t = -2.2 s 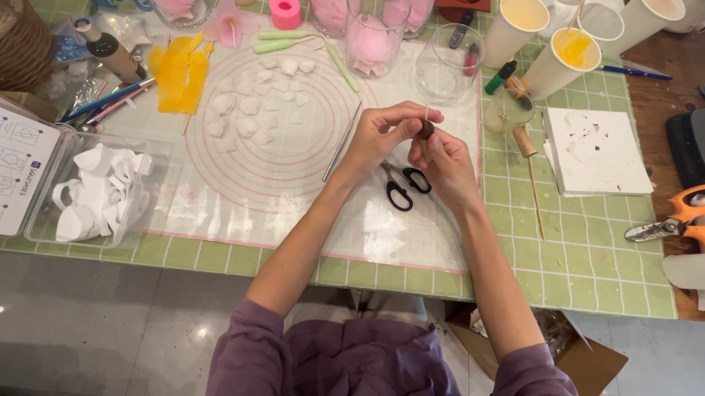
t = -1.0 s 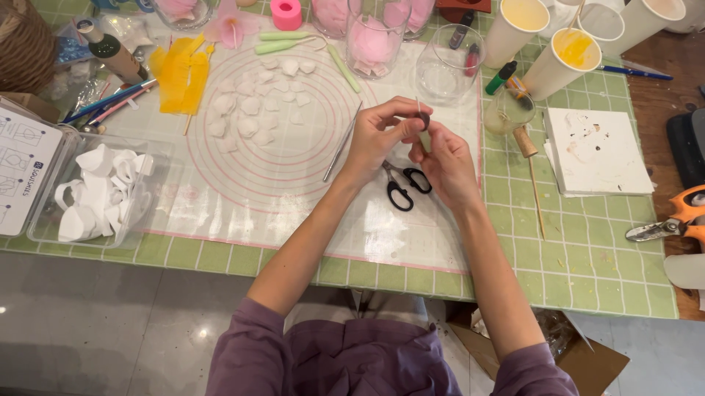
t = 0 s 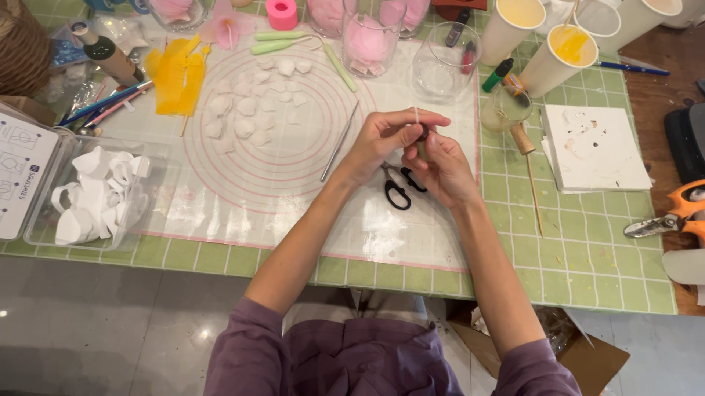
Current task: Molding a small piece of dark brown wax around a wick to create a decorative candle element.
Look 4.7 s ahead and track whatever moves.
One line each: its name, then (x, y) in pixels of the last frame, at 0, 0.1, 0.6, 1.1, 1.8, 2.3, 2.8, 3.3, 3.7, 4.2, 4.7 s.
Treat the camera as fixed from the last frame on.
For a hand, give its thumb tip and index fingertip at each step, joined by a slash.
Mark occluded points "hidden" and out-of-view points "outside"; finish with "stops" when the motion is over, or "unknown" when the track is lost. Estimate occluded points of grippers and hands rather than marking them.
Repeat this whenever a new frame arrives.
green candle with dark brown wax tip: (422, 143) (419, 145) (424, 143) (425, 141) (424, 147) (422, 143) (422, 141) (411, 133) (410, 133) (410, 138) (412, 139)
left hand: (418, 129)/(437, 121) (418, 129)/(434, 124) (423, 138)/(433, 128) (419, 129)/(428, 120) (420, 136)/(430, 130) (419, 123)/(434, 113) (419, 118)/(438, 111) (404, 112)/(420, 109) (410, 117)/(421, 116) (412, 118)/(422, 122) (415, 125)/(422, 125)
right hand: (435, 133)/(415, 144) (434, 130)/(411, 142) (435, 134)/(417, 146) (438, 128)/(417, 142) (438, 132)/(412, 147) (434, 130)/(413, 149) (438, 130)/(413, 147) (428, 131)/(400, 134) (404, 141)/(394, 132) (402, 144)/(396, 139) (402, 145)/(397, 140)

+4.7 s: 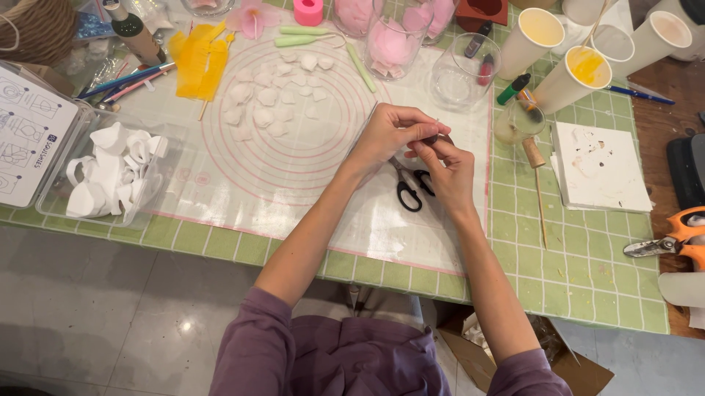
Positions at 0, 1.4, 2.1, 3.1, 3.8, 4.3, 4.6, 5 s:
green candle with dark brown wax tip: (430, 141) (425, 139) (435, 128) (435, 131) (436, 141) (435, 128) (386, 98) (375, 77)
left hand: (434, 127)/(441, 128) (432, 126)/(439, 115) (439, 131)/(447, 107) (443, 137)/(449, 111) (440, 132)/(447, 123) (439, 138)/(448, 105) (400, 97)/(396, 59) (387, 66)/(381, 55)
right hand: (418, 146)/(413, 140) (416, 145)/(419, 131) (427, 142)/(430, 129) (427, 142)/(430, 133) (428, 144)/(431, 135) (428, 144)/(431, 133) (417, 145)/(430, 123) (418, 83)/(422, 69)

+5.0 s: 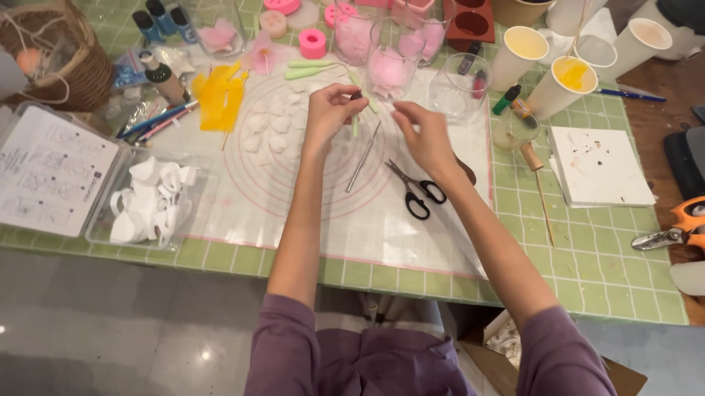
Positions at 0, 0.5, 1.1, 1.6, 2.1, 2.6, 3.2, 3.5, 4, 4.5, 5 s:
green candle with dark brown wax tip: (356, 113) (354, 128) (327, 135) stops
plain light green candle with wick: (363, 92) (378, 88) (495, 135) (487, 142) (483, 149) (482, 147) (483, 148) (493, 149) (489, 152) (436, 151) (433, 154)
flat dark brown wax strip: (467, 173) (467, 173) (467, 173) (467, 173) (467, 173) (467, 173) (452, 204) (454, 206) (447, 193) (389, 162) (376, 163)
left hand: (365, 102)/(359, 94) (361, 119)/(353, 108) (402, 146)/(412, 135) (418, 165)/(427, 150) (415, 159)/(415, 145) (417, 163)/(416, 145) (414, 156)/(410, 143) (425, 161)/(422, 142) (423, 157)/(424, 133) (377, 141)/(372, 124) (380, 151)/(378, 134)
right hand: (394, 115)/(396, 103) (389, 105)/(391, 102) (474, 157)/(479, 148) (468, 166)/(476, 157) (465, 170)/(471, 162) (465, 169)/(470, 160) (466, 169)/(471, 161) (471, 169)/(478, 155) (476, 157)/(467, 146) (407, 157)/(407, 154) (408, 157)/(406, 148)

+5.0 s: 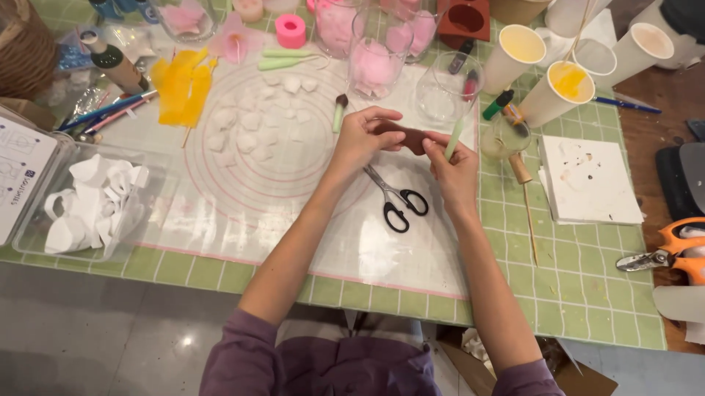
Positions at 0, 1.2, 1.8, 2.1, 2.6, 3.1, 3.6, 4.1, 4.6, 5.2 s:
plain light green candle with wick: (453, 141) (473, 145) (465, 146) (461, 147) (453, 150) (452, 148) (418, 151) (422, 151) (426, 147) (428, 146)
flat dark brown wax strip: (405, 136) (430, 145) (428, 146) (420, 144) (415, 150) (413, 151) (401, 114) (416, 126) (418, 130) (424, 133)
left hand: (399, 133)/(398, 116) (421, 148)/(430, 132) (420, 149)/(429, 131) (412, 132)/(416, 122) (407, 144)/(409, 138) (406, 145)/(407, 141) (383, 113)/(389, 107) (404, 124)/(410, 117) (408, 126)/(414, 120) (413, 130)/(419, 123)
right hand: (427, 142)/(425, 133) (463, 130)/(429, 142) (444, 137)/(426, 150) (436, 142)/(423, 151) (429, 147)/(423, 146) (435, 145)/(431, 137) (424, 150)/(425, 120) (424, 152)/(420, 122) (424, 153)/(418, 129) (425, 152)/(417, 134)

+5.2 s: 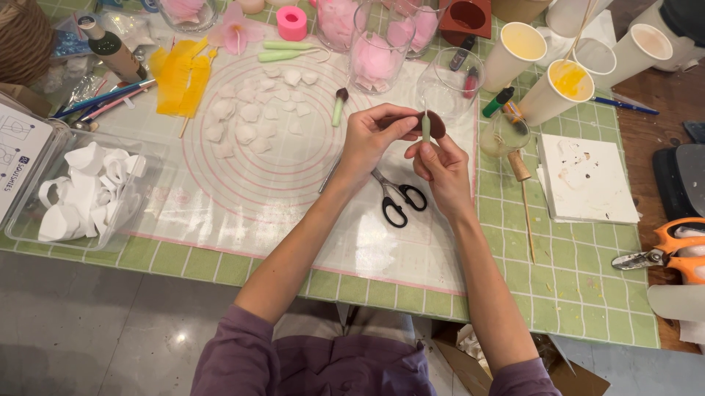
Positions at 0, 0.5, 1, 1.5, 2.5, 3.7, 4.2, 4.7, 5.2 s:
plain light green candle with wick: (426, 137) (432, 132) (434, 134) (434, 137) (437, 146) (440, 144) (436, 158) (462, 146) (468, 141)
flat dark brown wax strip: (423, 123) (426, 122) (427, 124) (425, 127) (432, 137) (432, 124) (425, 131) (414, 121) (420, 130)
left hand: (411, 121)/(418, 113) (432, 135)/(428, 118) (432, 134)/(427, 121) (416, 123)/(426, 116) (434, 135)/(437, 126) (422, 126)/(420, 120) (418, 129)/(421, 123) (409, 119)/(410, 114) (416, 132)/(419, 117)
right hand: (424, 144)/(416, 125) (428, 141)/(437, 113) (428, 143)/(443, 116) (425, 147)/(441, 116) (454, 136)/(430, 116) (467, 132)/(431, 138) (465, 138)/(421, 121) (448, 138)/(434, 124) (441, 139)/(433, 126)

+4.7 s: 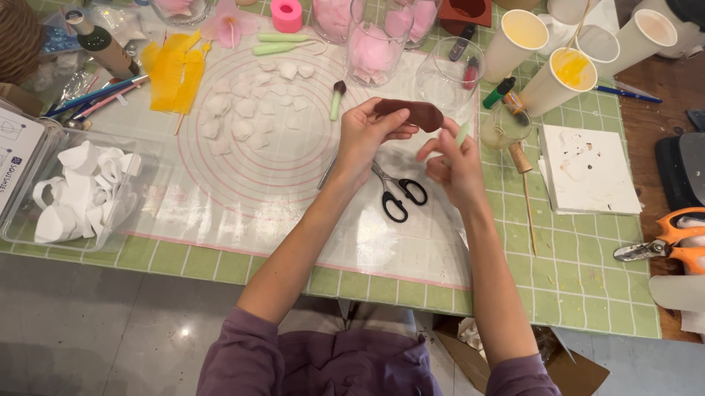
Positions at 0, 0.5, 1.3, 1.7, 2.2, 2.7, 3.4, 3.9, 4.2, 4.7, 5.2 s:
plain light green candle with wick: (459, 139) (466, 134) (449, 140) (459, 136) (456, 138) (457, 139) (444, 139) (416, 141) (417, 141) (422, 138) (428, 132)
flat dark brown wax strip: (411, 113) (417, 123) (414, 129) (411, 126) (411, 131) (411, 130) (413, 129) (410, 111) (412, 116) (414, 121) (419, 125)
left hand: (405, 112)/(407, 107) (413, 125)/(416, 109) (411, 140)/(418, 123) (415, 138)/(422, 118) (416, 136)/(420, 124) (417, 137)/(420, 123) (412, 129)/(416, 125) (402, 111)/(407, 103) (407, 119)/(414, 112) (410, 124)/(417, 114) (437, 138)/(430, 112)
right hand: (445, 130)/(431, 117) (438, 132)/(430, 119) (422, 141)/(423, 118) (431, 134)/(430, 121) (426, 137)/(424, 129) (426, 136)/(424, 130) (424, 135)/(436, 105) (420, 138)/(417, 106) (419, 138)/(417, 109) (425, 135)/(422, 109) (428, 136)/(437, 111)

